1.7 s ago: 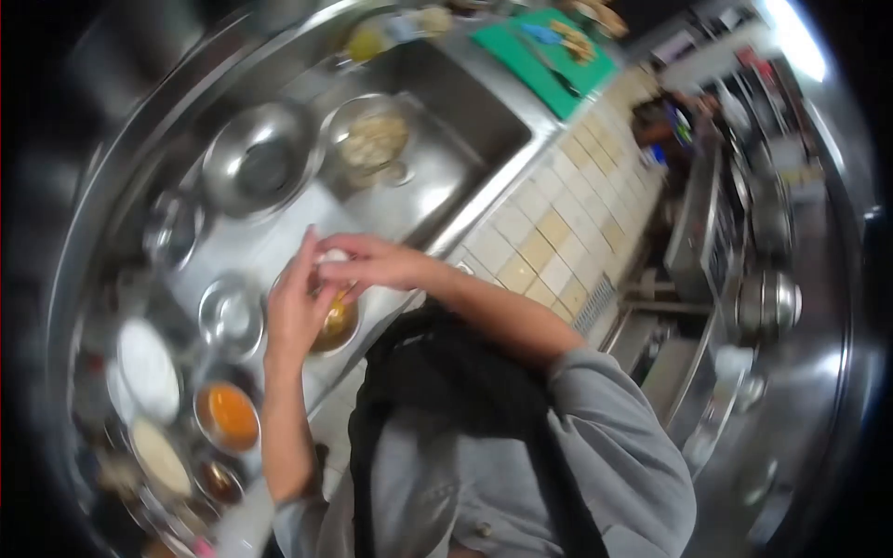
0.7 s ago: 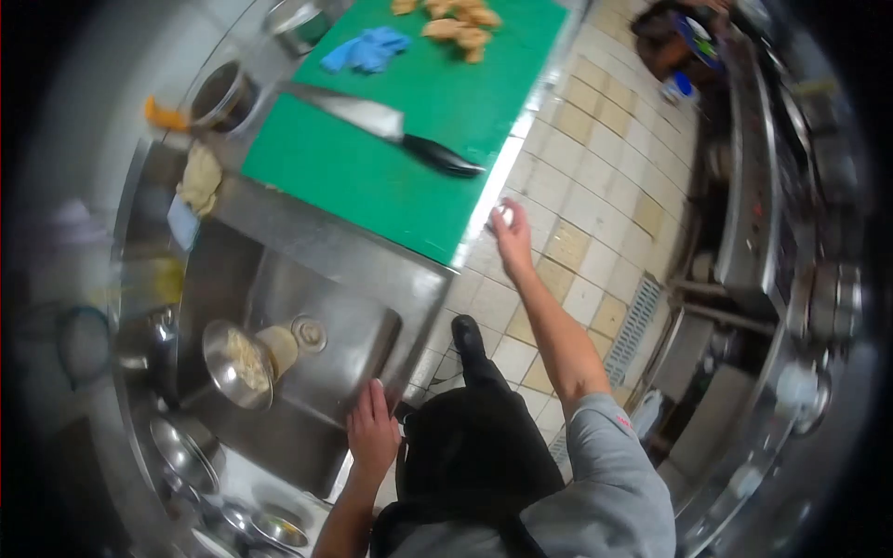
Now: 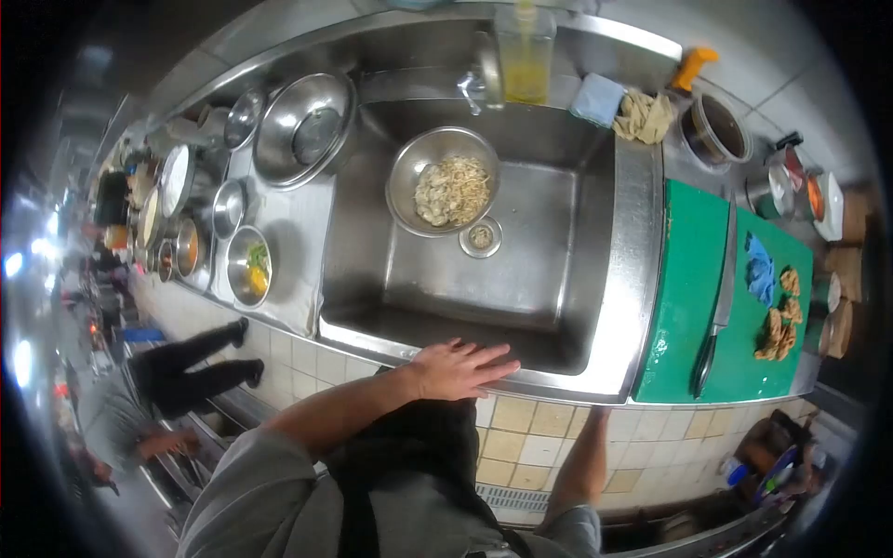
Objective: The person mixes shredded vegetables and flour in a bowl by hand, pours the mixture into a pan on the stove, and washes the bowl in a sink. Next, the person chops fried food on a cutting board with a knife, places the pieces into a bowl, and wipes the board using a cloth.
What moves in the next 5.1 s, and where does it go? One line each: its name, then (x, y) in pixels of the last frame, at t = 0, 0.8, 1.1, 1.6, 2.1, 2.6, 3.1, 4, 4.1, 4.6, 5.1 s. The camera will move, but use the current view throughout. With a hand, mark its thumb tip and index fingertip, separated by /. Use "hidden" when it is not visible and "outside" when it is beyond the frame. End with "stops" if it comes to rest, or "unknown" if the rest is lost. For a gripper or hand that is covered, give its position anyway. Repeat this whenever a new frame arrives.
perforated steel colander: (444, 181) (448, 211) (312, 308) (188, 278) (164, 257) (206, 253) (194, 231) (213, 225) (214, 222) (195, 232) (213, 220)
heap of pale shredded vegetables and chunks: (452, 191) (443, 223) (303, 328) (180, 295) (157, 269) (186, 287) (189, 277) (211, 291) (217, 290) (202, 299) (202, 299)
left hand: (484, 400)/(511, 360) (417, 243)/(423, 237) (282, 339)/(299, 325) (161, 293)/(181, 289) (137, 271)/(157, 273) (176, 267)/(183, 252) (174, 260)/(164, 240) (187, 267)/(168, 239) (188, 266)/(168, 239) (158, 258)/(152, 235) (165, 260)/(161, 236)
right hand: (610, 363)/(620, 354) (565, 470)/(572, 456) (502, 386)/(500, 367) (213, 330)/(199, 301) (213, 269)/(211, 251) (216, 275)/(207, 248) (242, 268)/(239, 251) (228, 267)/(225, 247) (238, 273)/(233, 253) (218, 249)/(212, 226) (200, 275)/(193, 256)

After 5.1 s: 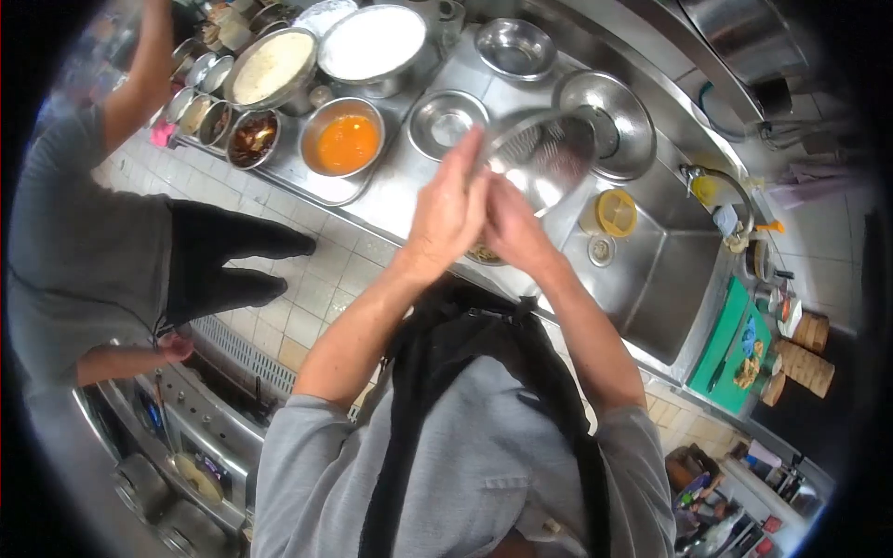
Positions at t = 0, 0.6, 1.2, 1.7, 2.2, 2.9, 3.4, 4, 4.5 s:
perforated steel colander: (533, 159) (574, 101) (608, 123) stops
steel mixing bowl with vegetables: (483, 248) (483, 248) (512, 217) (519, 224) (460, 230) (292, 207) (227, 201) (241, 166) (257, 134)
heap of pale shredded vegetables and chunks: (483, 252) (483, 252) (508, 220) (512, 227) (459, 235) (304, 212) (237, 206) (252, 173) (268, 145)
round metal pan of white flour: (371, 43) (371, 43) (371, 43) (371, 43) (371, 43) (371, 42) (361, 8) (271, 63) (275, 66)
left hand: (481, 171)/(473, 130) (536, 83)/(516, 91) (480, 253)/(478, 239) (462, 239)/(433, 211) (402, 216)/(432, 214) unknown
right hand: (476, 207)/(473, 178) (551, 242)/(547, 223) (538, 235)/(534, 212) (533, 241)/(526, 228) (506, 237)/(489, 217) (398, 59)/(407, 66) (400, 24)/(406, 26) (295, 50)/(308, 56) (368, 74)/(385, 74)

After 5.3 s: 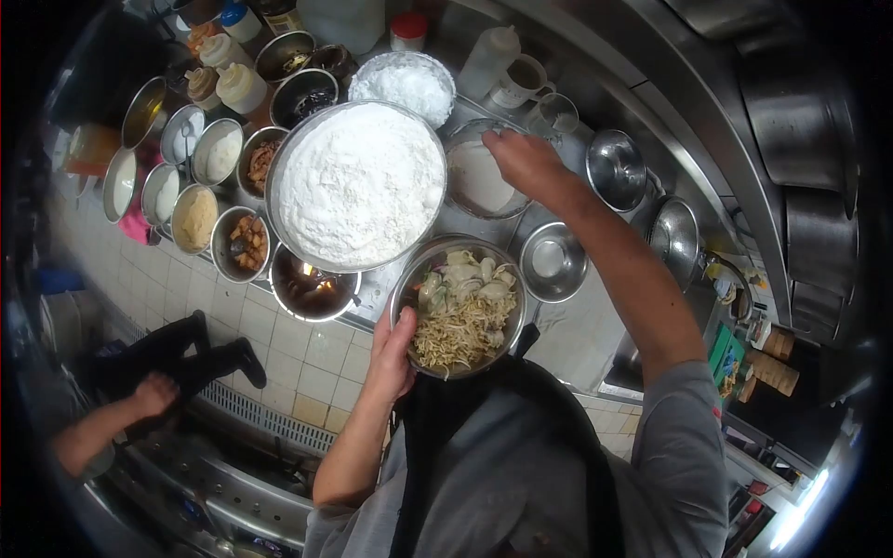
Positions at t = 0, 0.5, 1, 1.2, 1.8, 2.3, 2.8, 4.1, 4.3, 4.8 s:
steel mixing bowl with vegetables: (458, 306) (443, 302) (444, 302) (450, 299) stops
heap of pale shredded vegetables and chunks: (462, 310) (447, 305) (448, 304) (453, 302) stops
white soup spoon: hidden (491, 198) (466, 203) (492, 204) (470, 171) (460, 211) (490, 227) (470, 209) (491, 207) (498, 191)
right hand: (499, 156)/(495, 146) (510, 187)/(498, 183) (495, 198)/(482, 195) (531, 208)/(511, 199) (497, 183)/(481, 164) (484, 210)/(465, 202) (533, 232)/(507, 217) (497, 208)/(479, 202) (526, 209)/(504, 199) (537, 221)/(509, 187)

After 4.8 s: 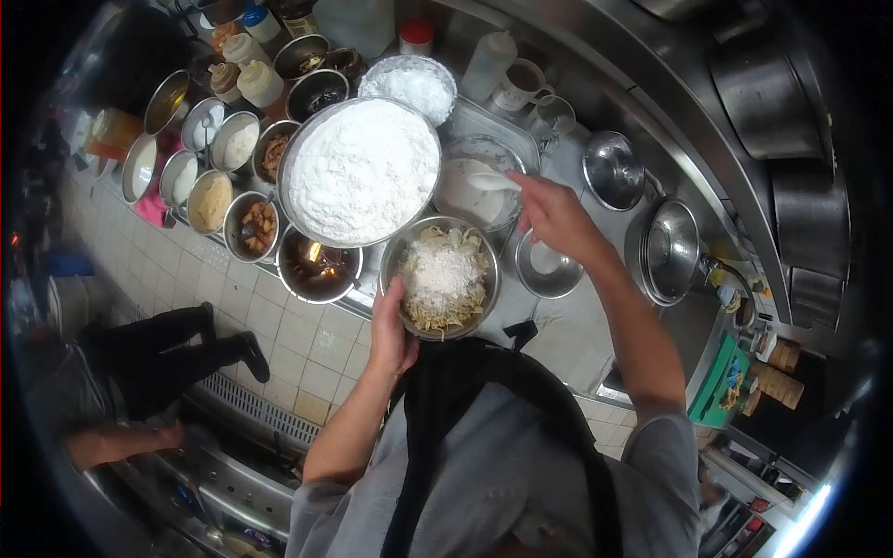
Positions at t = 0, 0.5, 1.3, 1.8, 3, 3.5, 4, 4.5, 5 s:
steel mixing bowl with vegetables: (441, 278) (437, 275) (442, 277) (439, 278) (442, 274) (442, 281) (392, 344) (319, 366) (367, 366)
heap of pale shredded vegetables and chunks: (445, 280) (441, 278) (446, 281) (443, 279) (446, 275) (447, 282) (398, 346) (323, 368) (371, 369)
white soup spoon: (491, 181) (462, 203) (474, 250) hidden (479, 194) (486, 215) hidden hidden hidden
left hand: (392, 277)/(412, 263) (394, 277)/(406, 262) (397, 275)/(416, 260) (395, 279)/(408, 264) (396, 274)/(413, 261) (397, 281)/(415, 264) (337, 365)/(362, 336) (279, 398)/(296, 363) unknown
right hand: (528, 210)/(502, 178) (482, 200)/(463, 188) (518, 265)/(489, 241) (508, 193)/(499, 189) (513, 196)/(494, 190) (525, 240)/(497, 211) (444, 187)/(443, 180) (406, 199)/(411, 191) (436, 187)/(436, 177)

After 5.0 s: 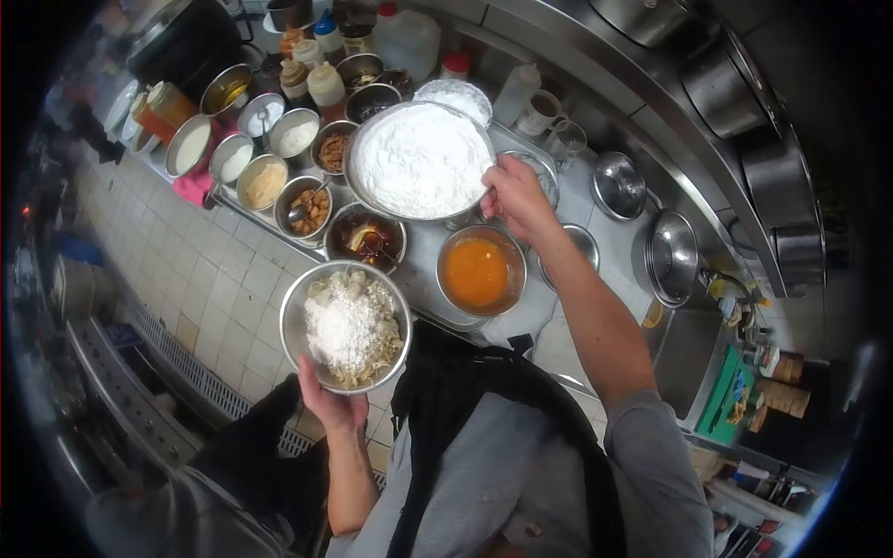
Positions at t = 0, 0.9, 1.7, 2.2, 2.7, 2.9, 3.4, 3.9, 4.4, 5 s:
steel mixing bowl with vegetables: (412, 330) (533, 314) (677, 354) (698, 346) (701, 345) (703, 350) (712, 354) (700, 340) (710, 344) (713, 339)
heap of pale shredded vegetables and chunks: (416, 334) (535, 319) (675, 357) (695, 338) (703, 346) (706, 353) (705, 354) (700, 339) (702, 338) (709, 339)
round metal pan of white flour: (420, 160) (528, 195) stops
right hand: (483, 178)/(482, 172) (602, 252)/(601, 237) (694, 373)/(699, 355) (686, 350)/(704, 325) (706, 357)/(712, 332) (713, 360)/(718, 329) (698, 367)/(705, 330) (699, 357)/(705, 333) (698, 348)/(706, 324) (707, 354)/(719, 324)

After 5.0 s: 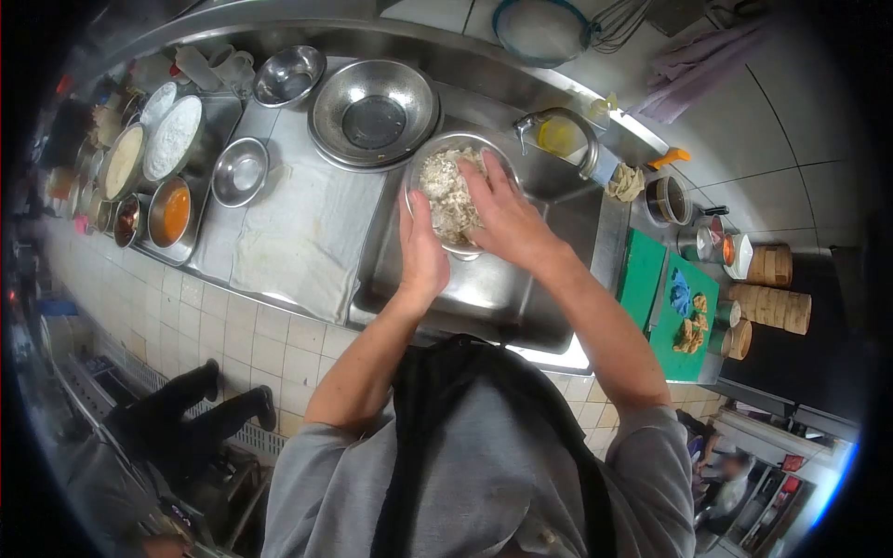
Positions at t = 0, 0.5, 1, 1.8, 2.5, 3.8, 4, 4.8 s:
steel mixing bowl with vegetables: (462, 193) (460, 208) (461, 212) (463, 210) (464, 222) (470, 206) stops
heap of pale shredded vegetables and chunks: (451, 195) (454, 207) (454, 216) (448, 208) (456, 225) (453, 211) stops
left hand: (411, 189)/(425, 171) (412, 201)/(429, 188) (411, 207)/(425, 188) (417, 200)/(433, 189) (418, 205)/(439, 195) (410, 194)/(438, 181) (411, 198)/(437, 187) (411, 199)/(430, 184)
right hand: (477, 225)/(463, 163) (469, 205)/(460, 152) (448, 229)/(462, 172) (453, 234)/(438, 191) (462, 232)/(463, 184) (467, 236)/(458, 175) (476, 218)/(460, 175) (467, 212)/(462, 167)

